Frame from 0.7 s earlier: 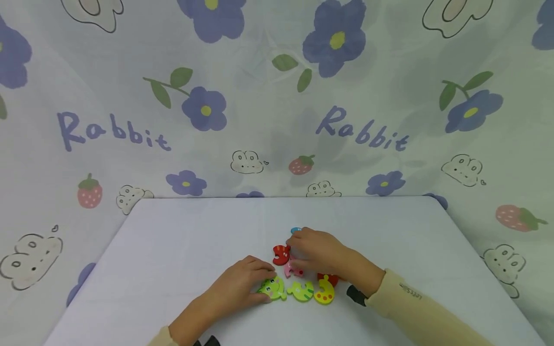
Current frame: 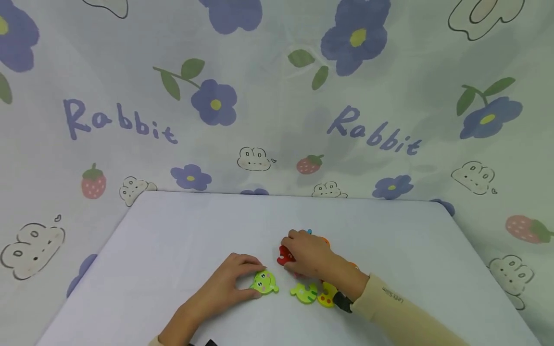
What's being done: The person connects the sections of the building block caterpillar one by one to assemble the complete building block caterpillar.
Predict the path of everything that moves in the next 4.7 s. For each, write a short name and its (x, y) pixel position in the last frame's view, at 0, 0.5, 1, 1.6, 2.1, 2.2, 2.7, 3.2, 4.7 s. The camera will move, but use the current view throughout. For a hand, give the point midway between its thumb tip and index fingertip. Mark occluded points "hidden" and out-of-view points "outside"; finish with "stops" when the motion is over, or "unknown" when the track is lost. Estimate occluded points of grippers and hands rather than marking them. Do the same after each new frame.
green caterpillar head block: (264, 283) (263, 278) (261, 278) (262, 278) (262, 277) (262, 277) (262, 277) (261, 274) (262, 269)
red number 2 block: (285, 255) (286, 261) (277, 281) (280, 284) (280, 284) (279, 284) (277, 284) (279, 283) (271, 289)
left hand: (258, 286) (255, 283) (255, 282) (255, 282) (254, 282) (255, 281) (254, 280) (254, 277) (248, 271)
right hand: (279, 261) (279, 270) (269, 289) (272, 290) (271, 291) (271, 291) (270, 293) (277, 293) (303, 274)

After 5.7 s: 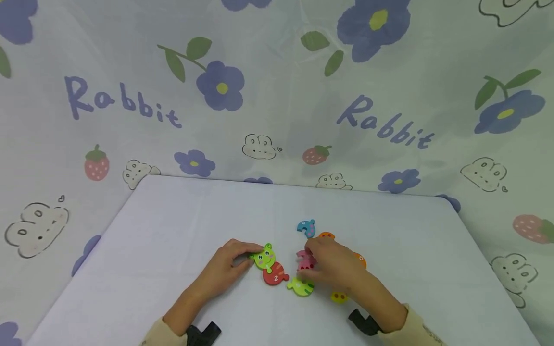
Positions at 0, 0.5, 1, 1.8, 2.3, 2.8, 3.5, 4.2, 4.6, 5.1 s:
orange dotted block: (326, 236) (326, 236) (326, 236) (326, 236) (326, 236) (323, 244) (310, 262) (306, 259) (305, 260) (288, 287)
pink dotted block: (306, 260) (292, 271) (291, 282) (289, 288) (302, 284) (305, 285) (305, 285) (305, 285) (305, 285) hidden
right hand: (298, 270) (283, 280) (283, 292) (280, 297) (293, 291) (320, 251) (305, 257) (298, 263) (299, 265) (278, 288)

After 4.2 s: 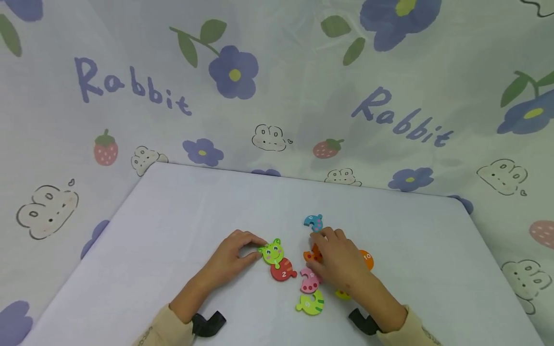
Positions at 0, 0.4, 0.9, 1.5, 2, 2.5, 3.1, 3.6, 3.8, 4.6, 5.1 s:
orange dotted block: (314, 254) (313, 255) (294, 281) (296, 274) (295, 276) (293, 277) stops
pink dotted block: (309, 281) (309, 281) hidden hidden hidden hidden (318, 281) (320, 274) (318, 264) (303, 262) (303, 262)
right hand: (305, 258) (305, 259) (283, 281) (286, 277) (289, 279) (286, 282) (310, 287) (316, 282) (311, 272) (296, 266) (295, 265)

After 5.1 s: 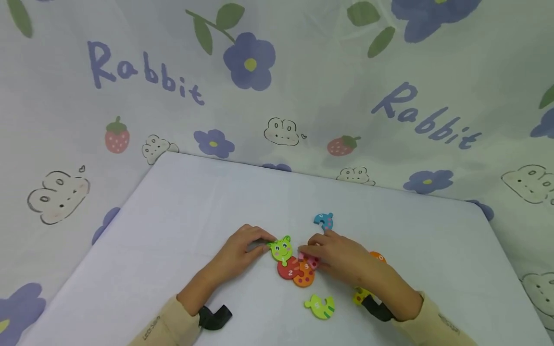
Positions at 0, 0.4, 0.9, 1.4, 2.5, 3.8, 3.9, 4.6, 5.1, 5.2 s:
pink dotted block: (312, 261) (309, 269) (308, 267) (309, 265) (310, 275) stops
green striped block: (321, 308) (321, 308) (321, 308) (321, 308) (320, 295) (317, 292) (319, 291) (318, 252) (312, 256) (312, 259)
right hand: (303, 264) (304, 269) (299, 272) (300, 270) (319, 303) (307, 300) (309, 299) (307, 256) (304, 264) (303, 267)

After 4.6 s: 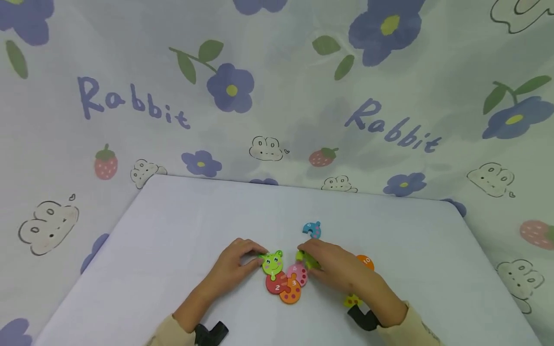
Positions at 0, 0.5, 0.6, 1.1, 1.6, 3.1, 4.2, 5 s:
green striped block: (307, 259) (302, 263) (302, 267) (304, 272) (309, 276) stops
right hand: (298, 264) (295, 272) (295, 276) (295, 278) (301, 284) (344, 281) (341, 297) (343, 279)

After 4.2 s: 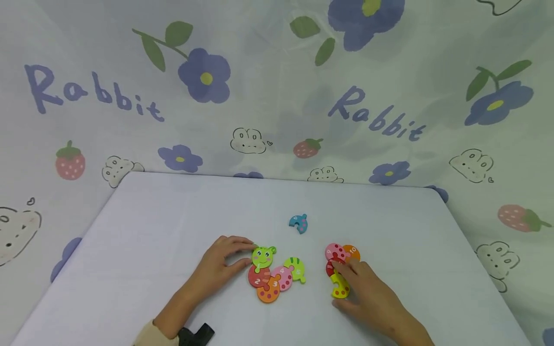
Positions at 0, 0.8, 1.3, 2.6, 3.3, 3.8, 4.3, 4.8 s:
blue block: (299, 222) (299, 222) (299, 222) (297, 225) (311, 247) (314, 262) (312, 273) (305, 281)
right hand: (328, 289) (330, 271) (324, 269) (293, 230) (304, 255) (306, 269) (303, 281) (298, 289)

